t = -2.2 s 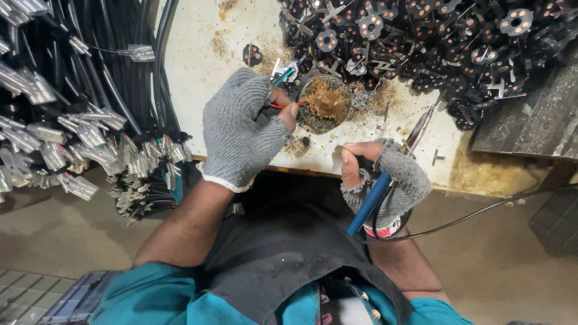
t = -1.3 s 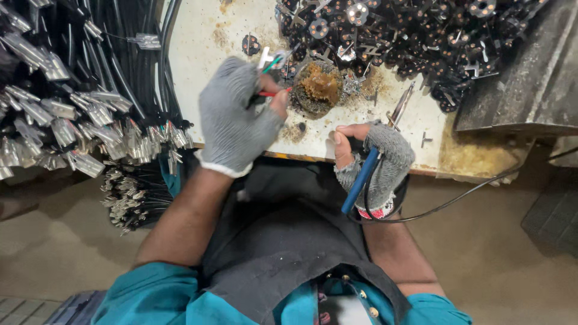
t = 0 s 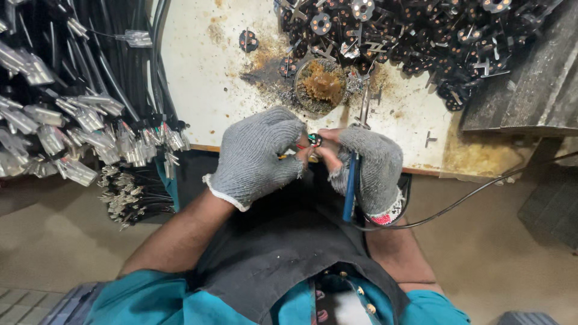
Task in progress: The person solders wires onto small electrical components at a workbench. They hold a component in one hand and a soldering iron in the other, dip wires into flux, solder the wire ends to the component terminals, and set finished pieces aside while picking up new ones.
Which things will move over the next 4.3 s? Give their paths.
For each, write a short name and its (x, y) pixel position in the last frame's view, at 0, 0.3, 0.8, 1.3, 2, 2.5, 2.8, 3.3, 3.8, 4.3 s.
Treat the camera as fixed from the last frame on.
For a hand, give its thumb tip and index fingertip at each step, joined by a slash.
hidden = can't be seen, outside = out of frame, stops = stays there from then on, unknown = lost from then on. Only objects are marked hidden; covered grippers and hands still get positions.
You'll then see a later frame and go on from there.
blue-handled soldering iron: (355, 158) (353, 160) (351, 161) (352, 167) (351, 195) (351, 195) (360, 194) (350, 198) (354, 194) (412, 105)
left hand: (306, 155)/(298, 147) (305, 153)/(301, 144) (308, 150)/(300, 144) (305, 148)/(301, 134) stops
right hand: (315, 149)/(323, 130) (314, 154)/(322, 133) (313, 157)/(322, 134) (323, 163)/(328, 136) (332, 186)/(334, 173) (331, 185)/(334, 171) (337, 184)/(340, 169) (330, 189)/(329, 177) (334, 185)/(337, 172) (375, 93)/(414, 73)

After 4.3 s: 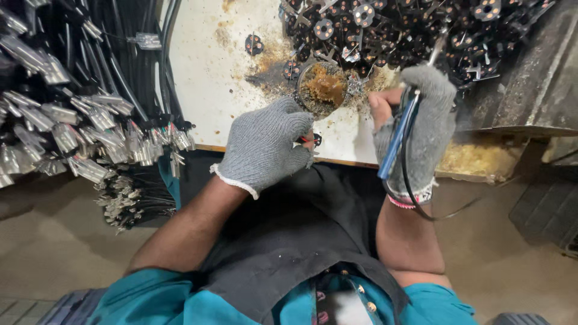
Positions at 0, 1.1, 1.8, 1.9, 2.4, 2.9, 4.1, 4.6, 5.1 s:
blue-handled soldering iron: (409, 107) (378, 158) (375, 146) (365, 160) (358, 150) (350, 160) (360, 168) (392, 159) (360, 152)
black cable with round component attached: (305, 140) (306, 140) (303, 140) (302, 140) (304, 140) (304, 140) (314, 146) (317, 141) hidden
round black component with copper terminals: hidden (341, 146) (345, 126) (335, 139) (341, 124) (338, 126) hidden hidden (341, 132)
left hand: (308, 145)/(303, 139) (309, 146)/(304, 136) (306, 147)/(302, 137) (306, 146)/(301, 136) (308, 146)/(300, 136) (307, 146)/(301, 135) (316, 151)/(307, 138) (278, 154)/(284, 143) (440, 12)/outside
right hand: (373, 95)/(411, 77) (351, 146)/(355, 137) (349, 124)/(358, 119) (342, 135)/(345, 132) (343, 136)/(348, 125) (330, 145)/(337, 142) (315, 154)/(321, 135) (338, 153)/(357, 127) (345, 138)/(352, 125)

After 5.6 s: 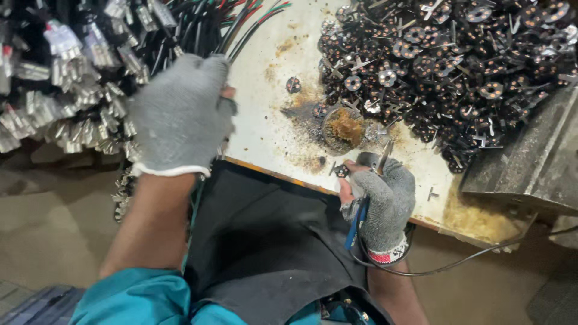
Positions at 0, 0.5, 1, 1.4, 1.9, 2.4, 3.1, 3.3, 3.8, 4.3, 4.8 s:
blue-handled soldering iron: (367, 199) (364, 200) (410, 220) (393, 233) (386, 236) (389, 231) (396, 229) (393, 228) (391, 224) (387, 221) (380, 198)
black cable with red and green wires: (239, 47) (251, 45) (334, 204) (325, 228) (314, 224) (317, 216) (314, 207) (317, 207) (315, 206) (314, 204) (303, 133)
left hand: (240, 92)/(232, 77) (244, 63)/(233, 46) (299, 216)/(312, 203) (290, 233)/(301, 219) (317, 241)/(331, 217) (319, 223)/(325, 213) (321, 216)/(321, 208) (320, 216)/(323, 207) (322, 215)/(325, 207) (331, 215)/(322, 206) (315, 144)/(304, 137)
right hand: (341, 181)/(353, 171) (331, 182)/(349, 174) (365, 209)/(395, 183) (348, 233)/(372, 212) (336, 228)/(343, 221) (351, 214)/(346, 208) (344, 214)/(354, 209) (343, 213)/(354, 209) (341, 214)/(351, 209) (341, 213)/(348, 206) (351, 178)/(359, 179)

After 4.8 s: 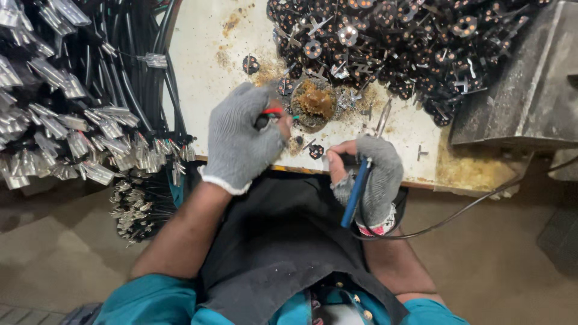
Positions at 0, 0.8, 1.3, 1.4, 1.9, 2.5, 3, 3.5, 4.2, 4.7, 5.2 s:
blue-handled soldering iron: (365, 166) (357, 169) (352, 173) (380, 179) (360, 203) (346, 210) (347, 208) (354, 207) (355, 207) (378, 184) (364, 163)
black cable with red and green wires: (269, 114) (274, 106) (285, 146) (295, 159) (303, 159) (305, 160) (309, 158) stops
left hand: (286, 122)/(273, 118) (295, 117)/(281, 99) (298, 154)/(293, 145) (302, 166)/(298, 155) (306, 165)/(300, 152) (308, 171)/(301, 153) (309, 168)/(304, 150) (309, 166)/(305, 149) (308, 165)/(305, 149) (308, 161)/(303, 150) (313, 164)/(305, 150)
right hand: (332, 150)/(340, 150) (324, 158)/(334, 149) (309, 174)/(332, 149) (340, 193)/(356, 151) (332, 199)/(342, 176) (328, 190)/(334, 206) (330, 198)/(336, 200) (333, 194)/(338, 188) (333, 199)/(337, 190) (354, 190)/(363, 168) (333, 161)/(360, 138)

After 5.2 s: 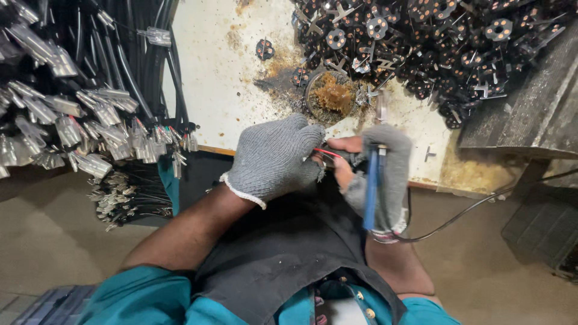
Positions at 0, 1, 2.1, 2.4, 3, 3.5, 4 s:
blue-handled soldering iron: (374, 162) (385, 167) (378, 172) (379, 171) (384, 177) (401, 185) (390, 167)
round black component with copper terminals: (327, 152) (327, 154) (328, 145) (333, 144) (330, 135) (318, 98) (304, 52)
black cable with red and green wires: (319, 152) (310, 164) (312, 159) (313, 159) (310, 158) (282, 137) (291, 86)
left hand: (320, 159)/(313, 144) (317, 175)/(313, 156) (314, 169)/(312, 159) (323, 172)/(318, 159) (325, 175)/(317, 162) (305, 132)/(298, 124) (306, 102)/(295, 93)
right hand: (342, 157)/(373, 137) (339, 154)/(364, 146) (333, 165)/(374, 155) (332, 166)/(363, 153) (334, 169)/(349, 164) (351, 158)/(376, 156) (348, 142)/(357, 142)

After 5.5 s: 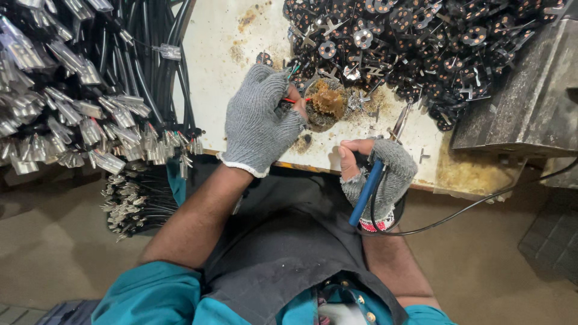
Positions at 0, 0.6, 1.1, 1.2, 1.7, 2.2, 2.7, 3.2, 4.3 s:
blue-handled soldering iron: (378, 166) (378, 166) (359, 181) (368, 182) (345, 172) (342, 172) (341, 172) (355, 194) (345, 209)
round black component with copper terminals: (295, 65) (295, 64) (310, 157) (319, 161) (311, 153) stops
black cable with red and green wires: (286, 94) (285, 94) (285, 169) (292, 173) (294, 158) (299, 158) (300, 155) (301, 154) (304, 154)
left hand: (303, 105)/(292, 101) (300, 105)/(289, 102) (290, 193)/(285, 184) (300, 194)/(295, 188) (298, 170)/(294, 159) (302, 161)/(297, 157) (304, 160)/(298, 153) (305, 157)/(299, 151) (305, 165)/(301, 151)
right hand: (343, 145)/(350, 145) (343, 146)/(351, 147) (314, 168)/(336, 155) (315, 172)/(334, 155) (318, 161)/(319, 147) (317, 161)/(320, 148) (320, 160)/(320, 145) (327, 198)/(336, 168) (327, 198)/(328, 192)

